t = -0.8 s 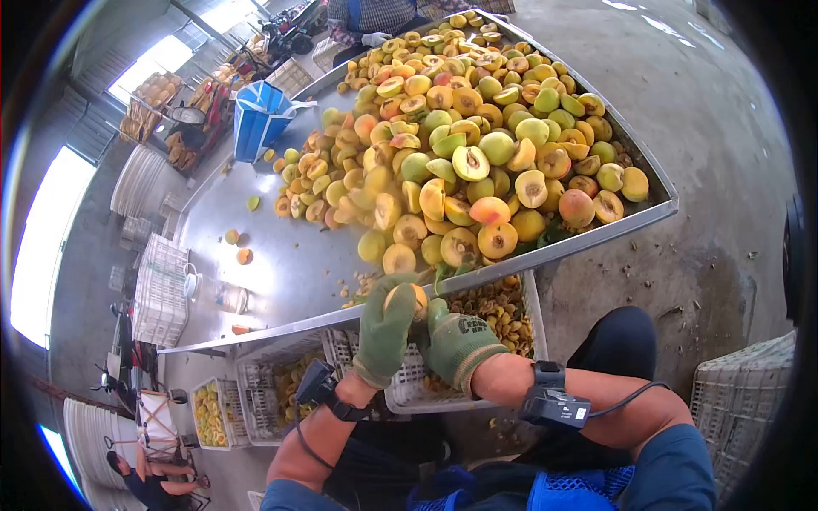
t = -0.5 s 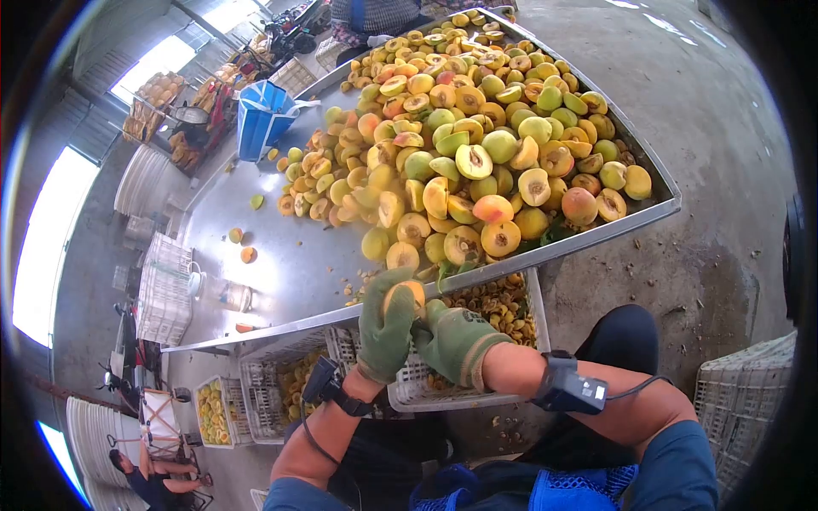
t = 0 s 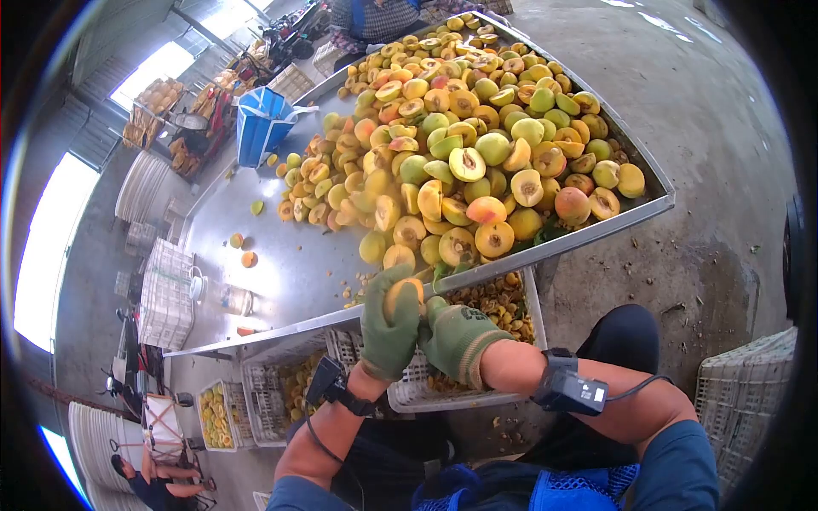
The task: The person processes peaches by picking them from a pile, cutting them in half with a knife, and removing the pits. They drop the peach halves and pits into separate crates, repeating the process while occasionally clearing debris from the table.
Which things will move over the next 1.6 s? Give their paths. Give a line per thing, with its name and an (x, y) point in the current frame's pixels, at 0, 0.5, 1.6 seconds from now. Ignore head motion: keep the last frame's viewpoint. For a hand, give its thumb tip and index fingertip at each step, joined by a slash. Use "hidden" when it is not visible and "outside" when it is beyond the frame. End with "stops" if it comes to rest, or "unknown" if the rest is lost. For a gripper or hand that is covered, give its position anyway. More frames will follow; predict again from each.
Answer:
yellow peach half: (405, 296) (408, 307) (423, 382)
small pitting knife: hidden (428, 321) (442, 405)
left hand: (409, 289)/(405, 272) (415, 307)/(420, 281) (440, 384)/(455, 359)
right hand: (417, 330)/(428, 320) (419, 351)/(432, 362) (433, 436)/(452, 438)

